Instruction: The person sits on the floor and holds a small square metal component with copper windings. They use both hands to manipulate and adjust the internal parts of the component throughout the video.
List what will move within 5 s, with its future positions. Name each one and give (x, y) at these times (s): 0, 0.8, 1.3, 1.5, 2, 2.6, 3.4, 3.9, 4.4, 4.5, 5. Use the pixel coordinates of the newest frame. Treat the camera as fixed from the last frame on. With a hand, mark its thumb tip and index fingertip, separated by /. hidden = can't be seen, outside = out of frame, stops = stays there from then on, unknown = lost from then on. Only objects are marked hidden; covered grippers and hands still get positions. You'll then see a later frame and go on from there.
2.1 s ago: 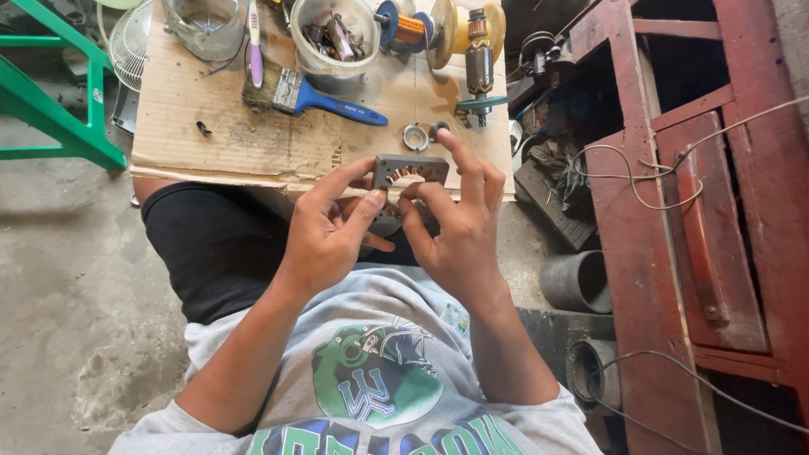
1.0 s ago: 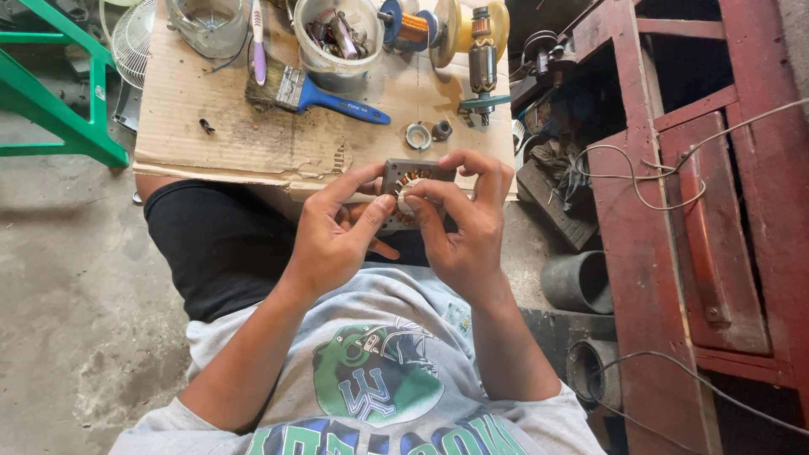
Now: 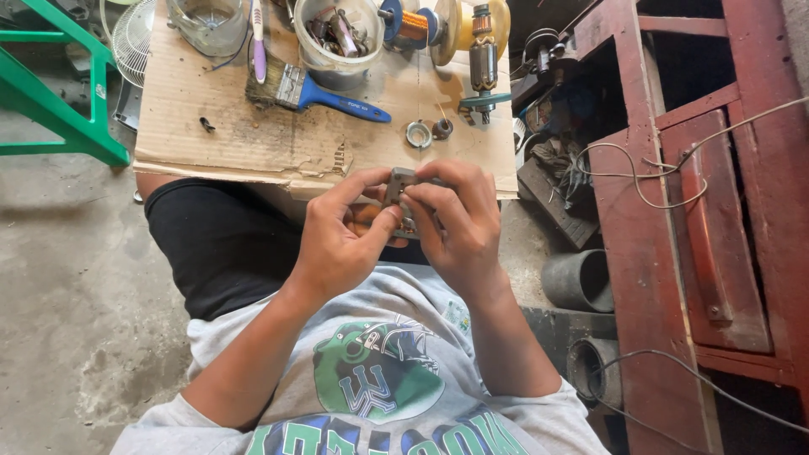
square metal stator with copper windings: (417, 202) (406, 191) (407, 192) (408, 191) (412, 194) (411, 191) (411, 202) (412, 207) (406, 213) (405, 215) (399, 224)
left hand: (396, 215)/(402, 176) (373, 198)/(378, 160) (373, 199)/(377, 160) (373, 200)/(381, 162) (382, 199)/(389, 162) (381, 197)/(388, 157) (386, 202)/(398, 171) (389, 206)/(403, 177) (393, 217)/(399, 187) (394, 214)/(401, 187) (387, 212)/(399, 185)
right hand: (402, 194)/(407, 191) (389, 217)/(387, 193) (378, 219)/(387, 194) (380, 219)/(390, 195) (392, 211)/(395, 193) (400, 201)/(397, 201) (408, 199)/(405, 197) (413, 193)/(409, 194) (406, 195)/(407, 194) (405, 195)/(405, 194) (395, 200)/(394, 199)

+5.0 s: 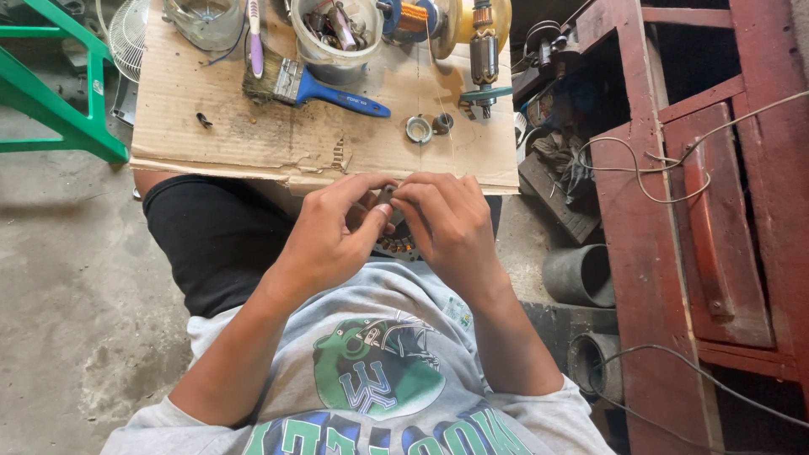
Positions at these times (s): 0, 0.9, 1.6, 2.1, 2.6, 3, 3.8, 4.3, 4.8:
square metal stator with copper windings: (399, 220) (389, 188) (388, 186) (387, 185) (399, 191) (403, 192) (406, 194) stops
left hand: (388, 208)/(400, 181) (361, 180)/(370, 155) (356, 178)/(362, 150) (357, 177)/(364, 152) (366, 185)/(376, 156) (362, 186)/(375, 160) (369, 183)/(378, 155) (372, 183)/(381, 157) (377, 185)/(386, 160)
right hand: (395, 196)/(394, 195) (395, 206)/(386, 189) (383, 213)/(379, 184) (379, 214)/(378, 185) (368, 220)/(382, 189) (373, 222)/(385, 194) (394, 210)/(396, 188) (399, 203)/(394, 202) (402, 204)/(396, 207)

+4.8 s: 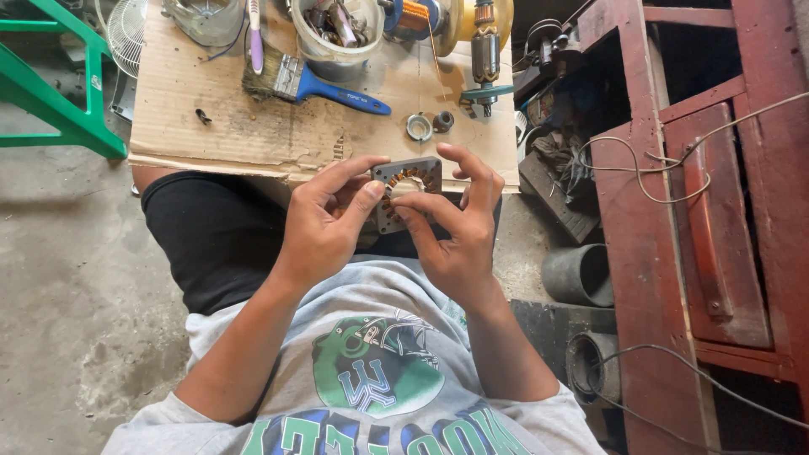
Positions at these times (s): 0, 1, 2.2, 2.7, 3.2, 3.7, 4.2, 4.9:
square metal stator with copper windings: (408, 193) (411, 204) (414, 213) (416, 213) (411, 206) (397, 195) (394, 191) (407, 197)
left hand: (377, 184)/(386, 158) (383, 188)/(395, 160) (391, 203)/(402, 174) (399, 209)/(406, 176) (385, 205)/(395, 176) (369, 191)/(376, 162) (362, 186)/(370, 157) (370, 194)/(382, 161)
right hand: (402, 203)/(396, 206) (395, 195)/(395, 198) (403, 190)/(408, 192) (413, 190)/(412, 191) (405, 191)/(406, 191) (399, 209)/(395, 195) (385, 220)/(384, 194) (377, 223)/(389, 196)

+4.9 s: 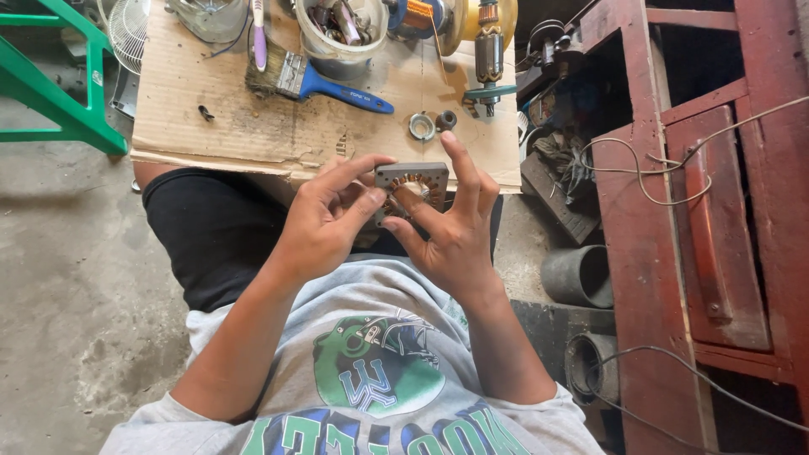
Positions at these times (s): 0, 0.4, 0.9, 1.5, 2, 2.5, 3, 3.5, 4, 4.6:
left hand: (373, 193)/(386, 160) (374, 193)/(389, 158) (370, 182)/(381, 151) (376, 182)/(383, 152) (384, 192)/(393, 158) (390, 199)/(398, 163) (397, 209)/(401, 172) (374, 189)/(380, 158) (371, 188)/(371, 152) (373, 189)/(380, 155)
right hand: (381, 222)/(392, 195) (394, 221)/(393, 200) (403, 206)/(404, 183) (399, 197)/(396, 202) (407, 185)/(406, 188) (413, 180)/(415, 180) (409, 185)/(408, 181) (405, 193)/(405, 191) (389, 208)/(386, 185) (388, 211)/(387, 192)

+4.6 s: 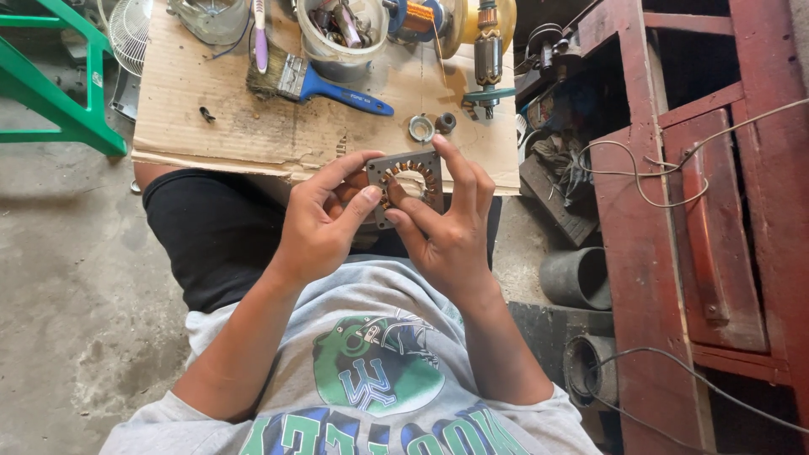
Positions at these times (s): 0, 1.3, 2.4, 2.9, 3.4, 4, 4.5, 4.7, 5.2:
square metal stator with copper windings: (406, 190) (405, 192) (412, 198) (415, 202) (411, 207) (403, 197) (403, 192) (405, 190) (408, 188)
left hand: (373, 190)/(380, 157) (379, 192)/(383, 160) (389, 199)/(393, 158) (392, 208)/(397, 167) (395, 206)/(399, 174) (376, 190)/(382, 165) (375, 190)/(379, 162) (375, 186)/(383, 159) (377, 185)/(387, 158)
right hand: (389, 211)/(387, 193) (398, 195)/(399, 192) (403, 188)/(400, 185) (405, 183)/(412, 185) (404, 187)/(407, 187) (403, 204)/(401, 197) (383, 212)/(385, 194) (387, 209)/(390, 194) (396, 204)/(389, 189)

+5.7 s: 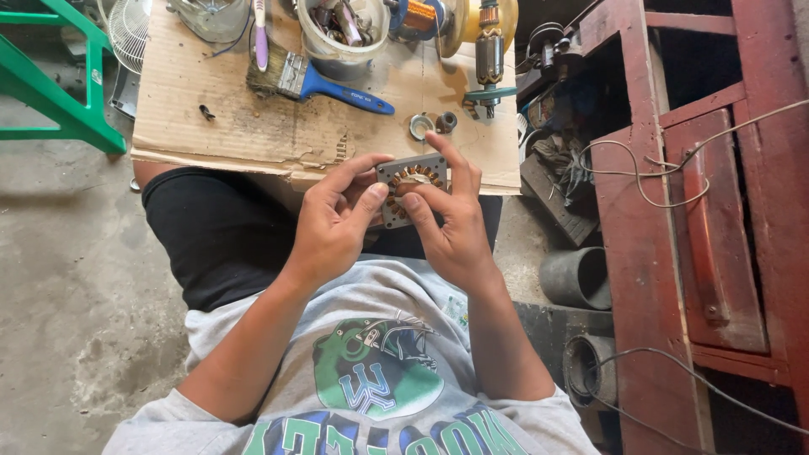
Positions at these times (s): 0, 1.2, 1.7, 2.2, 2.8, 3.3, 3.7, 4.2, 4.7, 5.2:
square metal stator with copper windings: (412, 190) (419, 197) (415, 201) (407, 202) (409, 209) (404, 221) (408, 210) (403, 209) stops
left hand: (379, 185)/(391, 157) (387, 191)/(398, 163) (397, 203)/(400, 166) (391, 204)/(390, 171) (382, 209)/(391, 182) (375, 211)/(391, 197) (379, 199)/(398, 181) (389, 211)/(389, 186) stops
right hand: (409, 196)/(391, 194) (417, 187)/(416, 187) (410, 187)/(413, 188) (401, 193)/(406, 191) (406, 193)/(409, 192) (404, 202)/(404, 202) (407, 193)/(410, 193) (396, 198)/(401, 197) stops

